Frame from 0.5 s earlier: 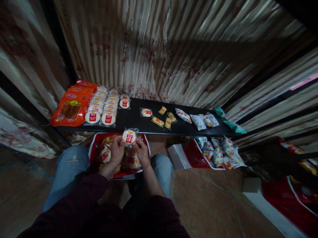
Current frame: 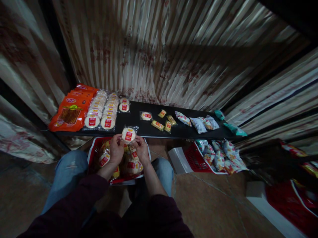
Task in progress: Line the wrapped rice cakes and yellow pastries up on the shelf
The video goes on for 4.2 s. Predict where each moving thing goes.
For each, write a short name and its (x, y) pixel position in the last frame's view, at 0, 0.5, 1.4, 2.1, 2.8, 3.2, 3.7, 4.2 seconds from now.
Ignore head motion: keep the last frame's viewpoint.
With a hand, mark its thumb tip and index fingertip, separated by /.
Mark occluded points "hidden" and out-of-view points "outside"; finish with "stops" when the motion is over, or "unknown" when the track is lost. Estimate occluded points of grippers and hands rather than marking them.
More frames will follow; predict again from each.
round white wrapped rice cake with red label: (129, 135) (128, 127) (127, 119) (126, 116) (125, 112) stops
left hand: (122, 140)/(122, 136) (121, 135)/(123, 130) (124, 129)/(125, 121) (126, 126)/(127, 120) (125, 121)/(127, 116) (125, 121)/(127, 116) (125, 121)/(128, 119) (128, 130)/(131, 127)
right hand: (133, 141)/(133, 137) (133, 133)/(133, 129) (133, 124)/(132, 122) (133, 121)/(132, 118) (131, 116)/(130, 114) (130, 116)/(131, 111) (130, 118)/(130, 114) (133, 128)/(128, 124)

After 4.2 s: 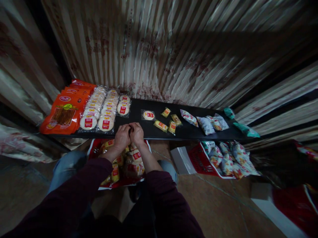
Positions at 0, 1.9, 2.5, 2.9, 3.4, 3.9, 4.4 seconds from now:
round white wrapped rice cake with red label: hidden (128, 156) (127, 157) (128, 158) (126, 157) (122, 158) (121, 158)
left hand: (128, 132)/(132, 128) (123, 160)/(122, 155) (120, 159)/(119, 157) (121, 160)/(122, 157) (125, 158)/(126, 159) unknown

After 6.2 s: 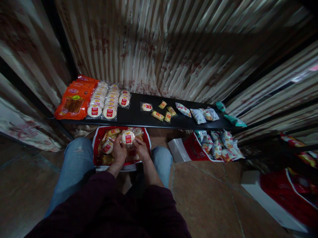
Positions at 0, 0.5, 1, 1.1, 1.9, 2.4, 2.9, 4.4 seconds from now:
round white wrapped rice cake with red label: (128, 138) (130, 135) (130, 130) (130, 128) (130, 119) (130, 112) (130, 109) (125, 104)
right hand: (133, 140)/(132, 139) (135, 138)/(134, 135) (135, 133)/(134, 130) (134, 132)/(133, 129) (134, 123)/(134, 121) (134, 116)/(134, 115) (134, 114)/(133, 112) (130, 109)/(130, 107)

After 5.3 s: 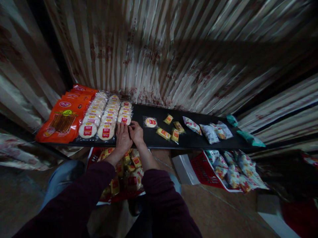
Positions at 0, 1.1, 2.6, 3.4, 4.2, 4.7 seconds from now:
left hand: (130, 135)/(127, 125) (129, 171)/(136, 158) (120, 166)/(120, 164) (123, 169)/(120, 166) (121, 167)/(118, 165) (121, 167)/(118, 166)
right hand: (130, 127)/(130, 123) (138, 161)/(136, 156) (134, 165)/(133, 160) (127, 170)/(128, 168) (131, 168)/(131, 169) (130, 168)/(132, 166)

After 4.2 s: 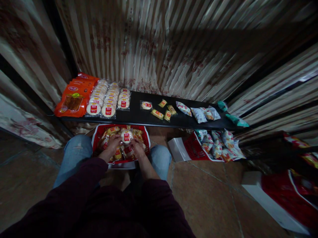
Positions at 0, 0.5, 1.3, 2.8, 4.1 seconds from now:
round white wrapped rice cake with red label: (127, 137) (126, 136) (123, 134) (129, 136) (130, 127)
left hand: (123, 138)/(120, 137) (123, 138)/(120, 137) (128, 136)/(127, 135) (128, 139)/(126, 135) (125, 127)/(125, 124)
right hand: (130, 138)/(131, 140) (130, 139)/(132, 138) (125, 141)/(125, 138) (130, 138)/(129, 138) (135, 129)/(133, 128)

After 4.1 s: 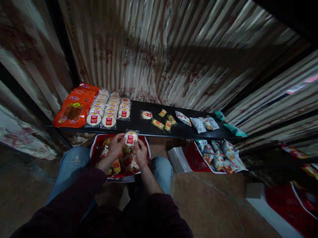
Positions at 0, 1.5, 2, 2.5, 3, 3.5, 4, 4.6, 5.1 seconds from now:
round white wrapped rice cake with red label: (131, 139) (129, 122) (127, 119) (125, 117) stops
round white wrapped rice cake with red label: (129, 163) (129, 163) (129, 163) (129, 163) (129, 163) (129, 163) (127, 159) (124, 156) (125, 154)
left hand: (126, 138)/(125, 135) (125, 130)/(126, 123) (123, 126)/(124, 119) (125, 127)/(127, 119) (125, 129)/(128, 122) (129, 140)/(132, 133) (125, 166)/(128, 154) (119, 156)/(120, 149) (119, 154)/(118, 149)
right hand: (135, 141)/(133, 139) (133, 127)/(134, 123) (131, 123)/(132, 120) (130, 121)/(130, 121) (130, 123)/(131, 120) (132, 136)/(129, 133) (133, 158)/(134, 159) (130, 155)/(132, 153) (129, 153)/(130, 151)

